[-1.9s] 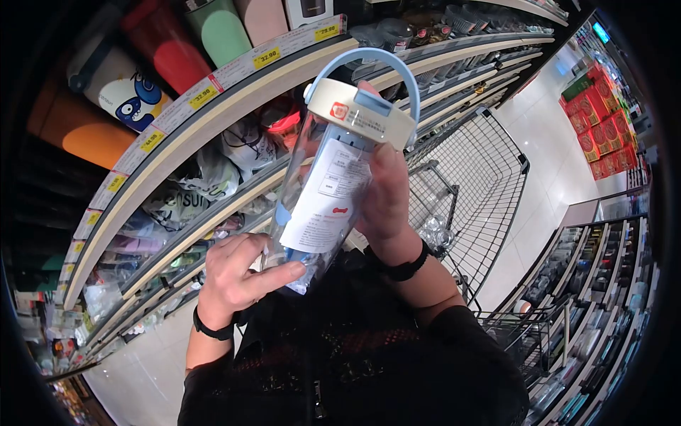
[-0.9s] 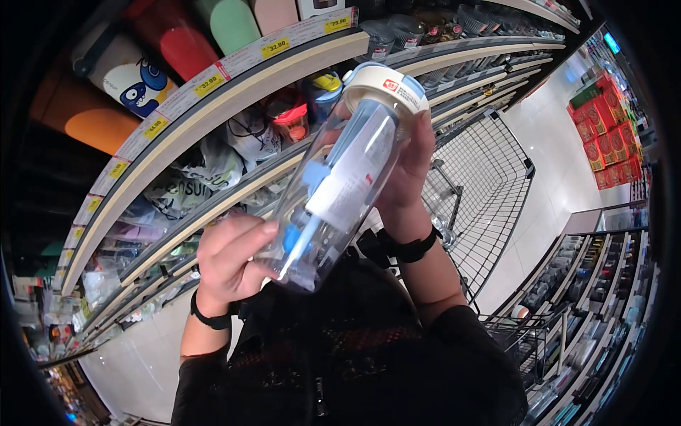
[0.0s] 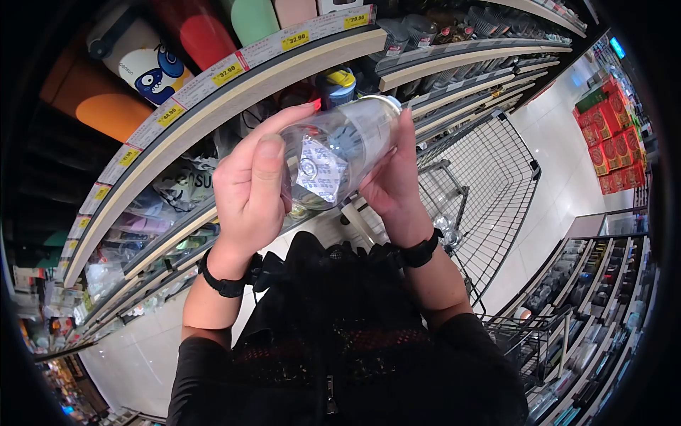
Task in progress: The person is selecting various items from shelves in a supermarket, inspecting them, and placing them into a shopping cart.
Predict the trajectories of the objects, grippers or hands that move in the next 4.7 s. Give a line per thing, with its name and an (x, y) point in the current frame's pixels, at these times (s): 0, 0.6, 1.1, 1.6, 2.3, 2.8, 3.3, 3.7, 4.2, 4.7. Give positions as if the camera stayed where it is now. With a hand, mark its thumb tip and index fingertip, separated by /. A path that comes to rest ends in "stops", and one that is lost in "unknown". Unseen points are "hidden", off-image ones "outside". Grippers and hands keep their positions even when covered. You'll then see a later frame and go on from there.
clear water bottle with white and blue lid: (338, 149) (382, 148) (411, 175) (389, 165) (334, 176) (343, 178) (345, 140) (472, 145) (448, 202) (447, 213)
left hand: (274, 138)/(305, 116) (325, 242)/(289, 144) (330, 255)/(294, 162) (322, 230)/(297, 161) (330, 222)/(315, 156) (345, 210)/(333, 150) (379, 188)/(370, 151) (385, 219)/(401, 176) (383, 219)/(393, 207) (377, 219)/(389, 208)
right hand: (409, 111)/(350, 105) (493, 124)/(452, 74) (547, 186)/(477, 84) (459, 175)/(464, 92) (357, 210)/(357, 121) (438, 123)/(423, 92) (348, 175)/(421, 117) (475, 172)/(502, 135) (459, 209)/(464, 195) (455, 218)/(460, 203)

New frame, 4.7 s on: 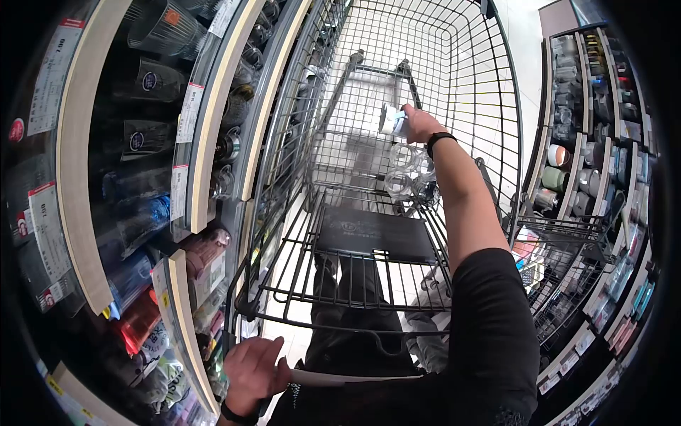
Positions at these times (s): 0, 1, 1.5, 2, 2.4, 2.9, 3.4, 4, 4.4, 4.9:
wire shopping cart: (388, 165) (386, 173) (381, 185) (372, 200) (370, 216) (356, 247) (348, 284) (338, 305) (335, 315) (328, 322)
left hand: (280, 359)/(279, 341) (280, 359)/(280, 341) (280, 355)/(279, 345) (288, 367)/(275, 364) (289, 390)/(272, 382) (285, 394)/(271, 383) (279, 403)/(264, 393) (270, 407)/(259, 397) (272, 416)/(257, 402) (272, 414)/(256, 399)
right hand: (410, 140)/(403, 112) (410, 142)/(403, 107) (425, 137)/(426, 97) (447, 240)/(441, 203) (348, 376)/(358, 368) (325, 394)/(343, 385) (315, 403)/(326, 395) (300, 407)/(319, 399) (296, 408)/(316, 398) (290, 414)/(312, 404)

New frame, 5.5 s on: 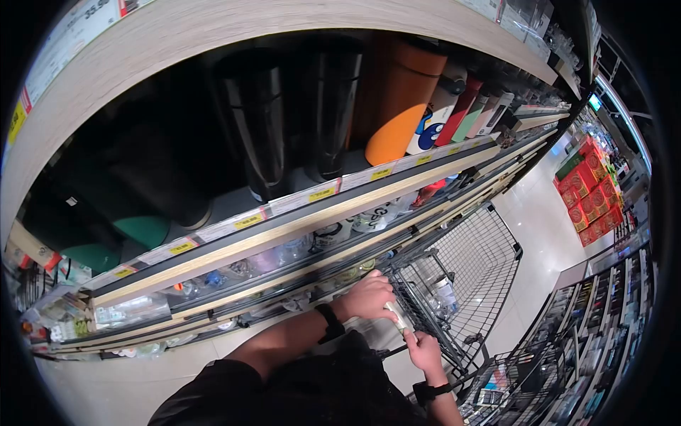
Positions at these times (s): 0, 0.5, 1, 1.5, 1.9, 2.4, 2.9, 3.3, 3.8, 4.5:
wire shopping cart: (455, 282) (437, 289) (424, 299) (424, 310) (427, 317) (423, 323) (401, 329) (375, 336) (359, 345) (342, 361)
left hand: (395, 322)/(389, 307) (375, 329)/(370, 313) (362, 338)/(356, 321) (355, 346)/(342, 328) (344, 333)/(332, 330) (332, 337)/(324, 334) (324, 343)/(314, 339) (307, 349)/(296, 346) unknown
right hand: (407, 331)/(412, 344) (390, 339)/(392, 350) (376, 346)/(376, 360) (366, 354)/(368, 364) (352, 369)/(363, 376) (341, 376)/(354, 380) (334, 385)/(344, 384) (313, 386)/(328, 390) (296, 391)/(314, 397) (284, 394)/(301, 400)

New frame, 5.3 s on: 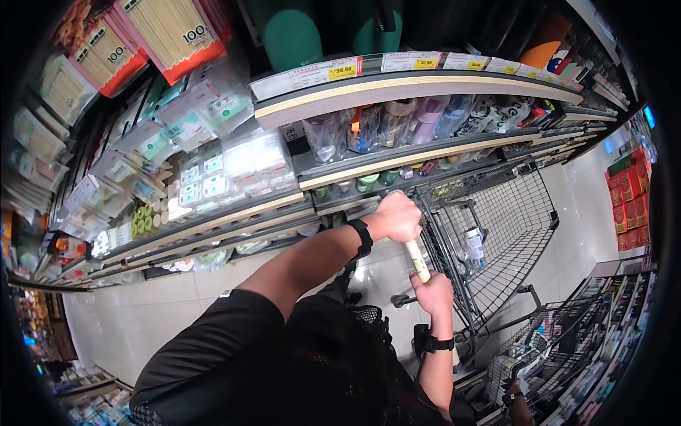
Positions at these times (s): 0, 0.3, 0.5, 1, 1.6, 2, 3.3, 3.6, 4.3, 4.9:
wire shopping cart: (486, 241) (483, 243) (480, 246) (474, 247) (455, 250) (435, 253) (404, 261) (398, 262) (382, 270) (376, 271)
left hand: (412, 229)/(400, 226) (404, 231)/(394, 228) (400, 233)/(391, 230) (389, 237)/(379, 235) (364, 246)/(354, 243) (338, 251)/(329, 247) (295, 261)/(288, 257) (286, 263)/(280, 259) (260, 264)/(261, 262) (217, 202)/(210, 176)
right hand: (413, 274)/(422, 282) (406, 276)/(416, 284) (401, 279)/(413, 288) (390, 283)/(403, 290) (362, 291)/(378, 299) (335, 296)/(353, 304) (293, 301)/(313, 312) (286, 302)/(304, 315) (264, 312)/(276, 315) (252, 314)/(262, 317)

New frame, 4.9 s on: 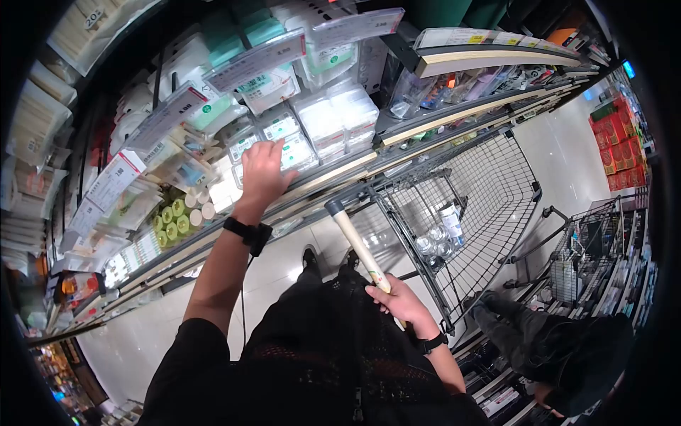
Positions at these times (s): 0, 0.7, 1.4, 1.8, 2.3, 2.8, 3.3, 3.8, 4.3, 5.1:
clear box of dental floss picks with green label: (293, 153) (265, 224) (237, 241) (224, 241) (230, 241) (228, 233) (226, 229) (223, 232) (230, 235) (232, 230)
left hand: (292, 173)/(283, 142) (254, 248)/(235, 204) (184, 248)/(191, 220) (165, 224)/(196, 222) (173, 232)/(196, 229) (165, 228)/(195, 226) (167, 218)/(199, 216) (162, 236)/(204, 210) (187, 231)/(198, 207) (175, 202)/(206, 238)
right hand: (367, 289)/(372, 290) (253, 249)/(271, 176) (216, 243)/(213, 209) (195, 278)/(177, 231) (200, 239)/(200, 227) (201, 239)/(209, 215) (185, 255)/(195, 215) (198, 263)/(186, 204) (201, 263)/(193, 202) (211, 249)/(202, 215)

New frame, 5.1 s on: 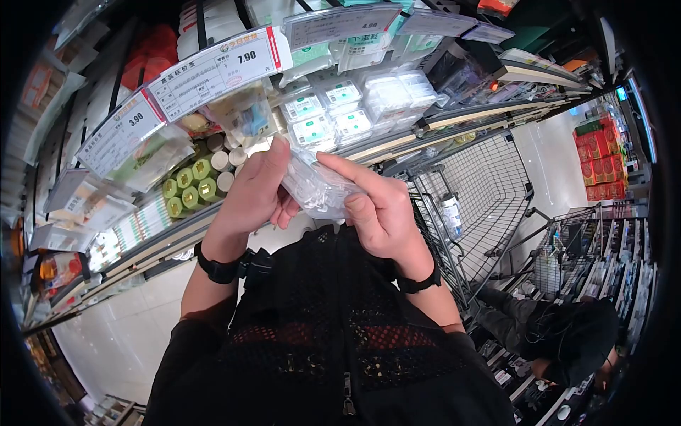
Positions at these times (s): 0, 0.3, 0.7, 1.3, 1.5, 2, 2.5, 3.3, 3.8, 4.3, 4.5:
clear box of dental floss picks with green label: (319, 186) (318, 174) (323, 176) (304, 175) (295, 179) (310, 160) (299, 183) (338, 165) (459, 191) (423, 204) (419, 205)
left hand: (275, 137)/(303, 190) (268, 126)/(305, 161) (299, 167)/(299, 158) (278, 167)/(279, 156) (263, 154)/(282, 143) (295, 195)/(298, 127) (265, 177)/(286, 147) (319, 168)/(325, 139) (371, 202)/(377, 175) (421, 216)/(429, 206) (414, 215)/(422, 208)
right hand: (334, 198)/(326, 156) (329, 203)/(330, 147) (316, 203)/(347, 138) (319, 202)/(326, 143) (302, 222)/(312, 158) (303, 209)/(313, 175) (309, 202)/(337, 136) (337, 188)/(348, 133) (464, 201)/(461, 178) (421, 208)/(417, 205) (417, 210)/(415, 208)

